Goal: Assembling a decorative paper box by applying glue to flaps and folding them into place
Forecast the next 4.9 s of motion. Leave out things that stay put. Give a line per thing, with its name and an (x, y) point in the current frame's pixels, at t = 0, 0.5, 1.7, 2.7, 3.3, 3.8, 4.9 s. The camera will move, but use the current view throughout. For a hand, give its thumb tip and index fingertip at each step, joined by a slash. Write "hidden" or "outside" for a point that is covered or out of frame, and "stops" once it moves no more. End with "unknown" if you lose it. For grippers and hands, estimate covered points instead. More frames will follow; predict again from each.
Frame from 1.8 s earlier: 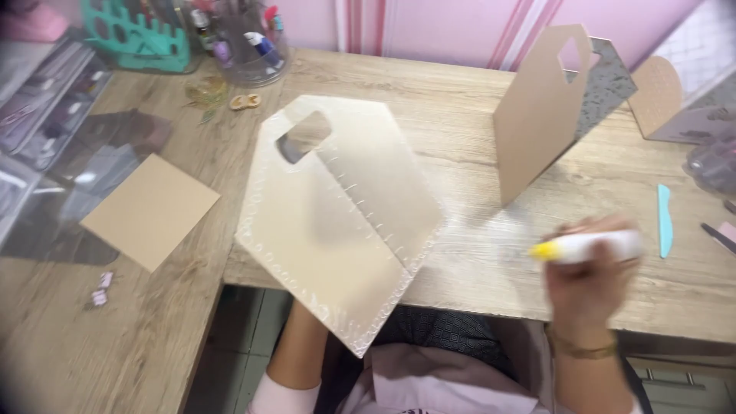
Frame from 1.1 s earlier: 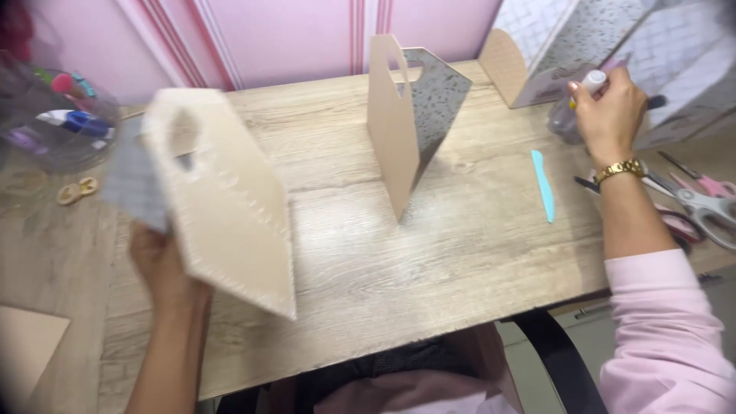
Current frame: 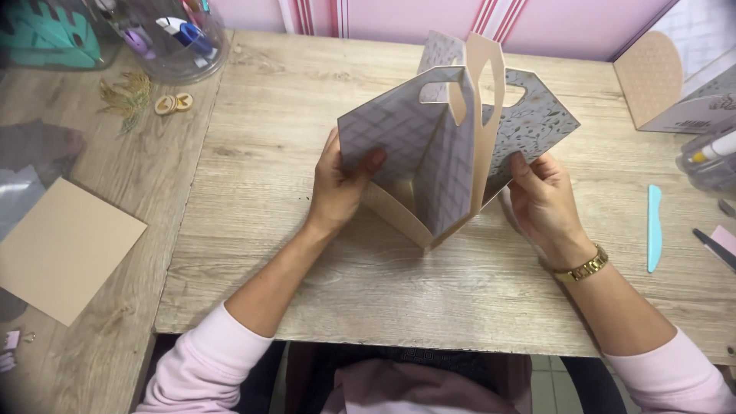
paper box half with plaid lining: (412, 159) (416, 158) (416, 160) (415, 162) (433, 152) (439, 154) (442, 158)
paper box half with floral lining: (506, 136) (508, 135) (503, 137) (497, 148) (498, 147) (498, 147) (502, 151)
left hand: (390, 151)/(375, 138) (394, 146)/(385, 138) (414, 220)/(360, 123) (396, 167)/(348, 90) (478, 73)/(475, 68) (479, 69)/(475, 70) (489, 89)/(480, 77)
right hand: (514, 151)/(508, 140) (509, 151)/(504, 140) (453, 218)/(491, 143) (532, 161)/(564, 106) (496, 83)/(506, 75) (493, 80)/(503, 76) (494, 95)/(505, 79)

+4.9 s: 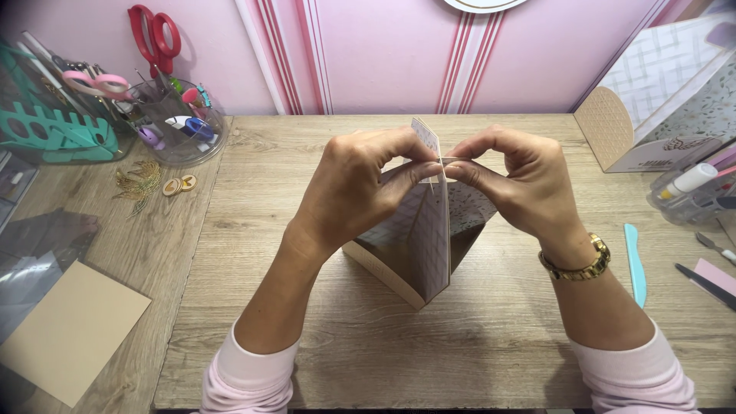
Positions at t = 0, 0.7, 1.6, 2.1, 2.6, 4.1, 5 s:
paper box half with plaid lining: (408, 232) (401, 231) (399, 231) (400, 234) (377, 203) (410, 149) (416, 142)
paper box half with floral lining: (463, 221) (459, 224) (457, 224) (460, 223) (441, 222) (418, 235) (424, 238)
left hand: (439, 174)/(430, 165) (434, 167)/(433, 163) (430, 165)/(431, 165) (429, 162)/(431, 147) (408, 178)/(412, 173) (423, 177)/(425, 166) (397, 164)/(411, 176)
right hand: (448, 175)/(456, 161) (446, 178)/(453, 165) (444, 174)/(451, 166) (456, 165)/(456, 160) (460, 161)/(454, 119) (439, 166)/(446, 163) (439, 161)/(441, 168)

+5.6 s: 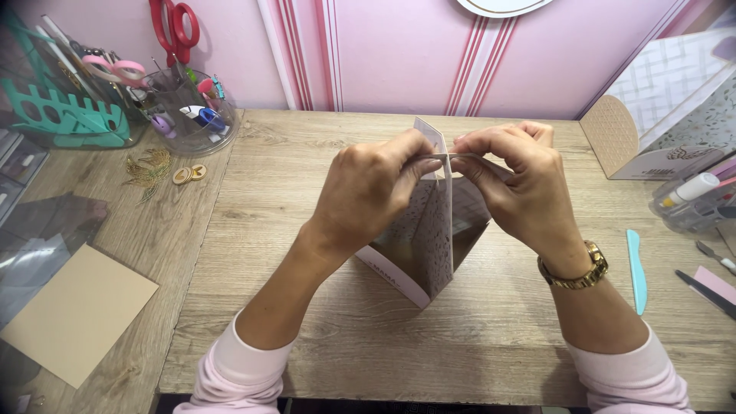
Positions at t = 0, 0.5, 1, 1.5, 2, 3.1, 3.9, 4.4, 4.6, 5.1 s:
left hand: (438, 163)/(426, 167) (438, 168)/(427, 168) (439, 160)/(426, 168) (419, 186)/(421, 188) (433, 185)/(427, 187) (424, 194)/(419, 188) (409, 168)/(407, 168) (407, 182)/(400, 175) (383, 213)/(380, 171) (372, 200)/(371, 189)
right hand: (451, 162)/(459, 159) (454, 166)/(460, 161) (450, 158)/(459, 160) (446, 195)/(450, 177) (449, 183)/(443, 173) (446, 191)/(459, 186) (467, 169)/(481, 162) (473, 180)/(482, 170) (491, 199)/(497, 159) (486, 181)/(497, 173)

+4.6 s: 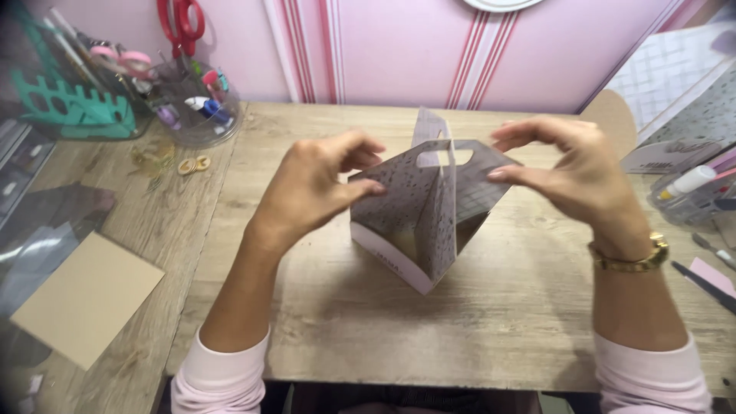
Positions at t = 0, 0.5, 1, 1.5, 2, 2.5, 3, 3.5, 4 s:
left hand: (385, 195)/(382, 153) (374, 182)/(373, 172) (357, 179)/(361, 178) (361, 201)/(355, 193) (358, 219)/(361, 210) (362, 222)/(362, 216) (361, 215)/(356, 198) (430, 156)/(428, 149) (433, 144)/(423, 152)
right hand: (490, 182)/(496, 142) (485, 164)/(496, 156) (497, 171)/(508, 161) (487, 185)/(496, 179) (479, 194)/(491, 194) (475, 202)/(484, 201) (482, 196)/(492, 178) (448, 152)/(458, 148) (445, 143)/(455, 149)

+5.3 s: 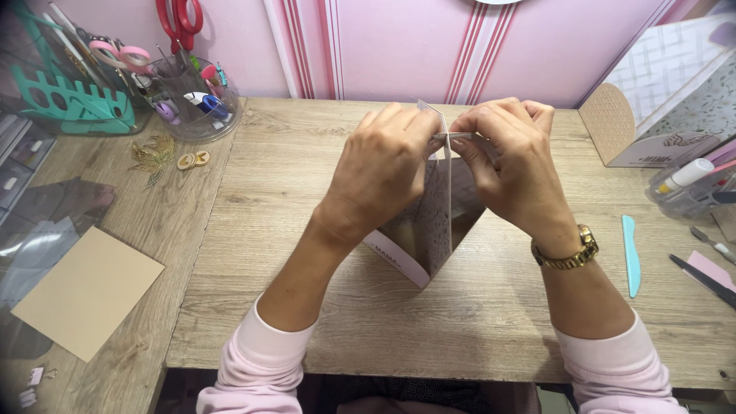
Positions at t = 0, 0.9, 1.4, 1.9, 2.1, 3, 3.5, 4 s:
paper box half with plaid lining: (434, 118) (432, 121) (434, 122) (434, 121) (433, 121) (397, 197) (393, 195) (398, 192)
paper box half with floral lining: (435, 213) (435, 211) (436, 212) (435, 210) (435, 209) (479, 212) (477, 205) (476, 202)
left hand: (427, 139)/(424, 145) (422, 169)/(407, 172) (429, 167)/(428, 172) (426, 174)/(428, 159) (412, 194)/(408, 156) (418, 236)/(438, 199) (424, 221)/(433, 197) (396, 228)/(407, 215)
right hand: (453, 140)/(458, 140) (457, 163)/(473, 157) (449, 168)/(457, 167) (458, 173)/(455, 145) (463, 187)/(479, 109) (479, 235)/(457, 200) (463, 219)/(434, 197) (466, 234)/(454, 224)

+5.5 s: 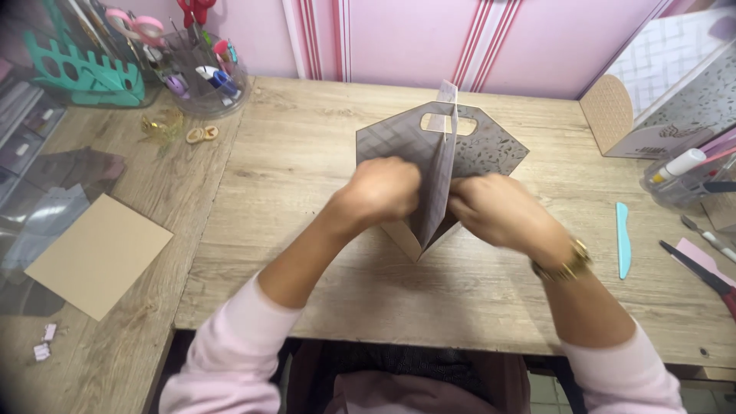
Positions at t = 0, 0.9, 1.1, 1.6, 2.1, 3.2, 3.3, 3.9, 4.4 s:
paper box half with plaid lining: (400, 155) (410, 139) (413, 122) (416, 118) (416, 116) (417, 117) (420, 117) (393, 104) (387, 112)
paper box half with floral lining: (477, 163) (485, 135) (491, 122) (493, 116) (494, 116) (494, 116) (497, 116) (451, 126) (439, 148)
left hand: (407, 198)/(400, 199) (421, 214)/(351, 128) (442, 213)/(359, 117) (447, 212)/(364, 118) (449, 211)/(369, 120) (451, 211)/(374, 118) (449, 211)/(374, 116) (425, 188)/(387, 124) (346, 156)/(346, 132)
right hand: (443, 205)/(457, 211) (459, 213)/(516, 150) (449, 210)/(526, 130) (444, 214)/(528, 124) (443, 213)/(530, 124) (443, 213)/(527, 125) (444, 215)/(527, 127) (459, 187)/(535, 132) (511, 168)/(526, 155)

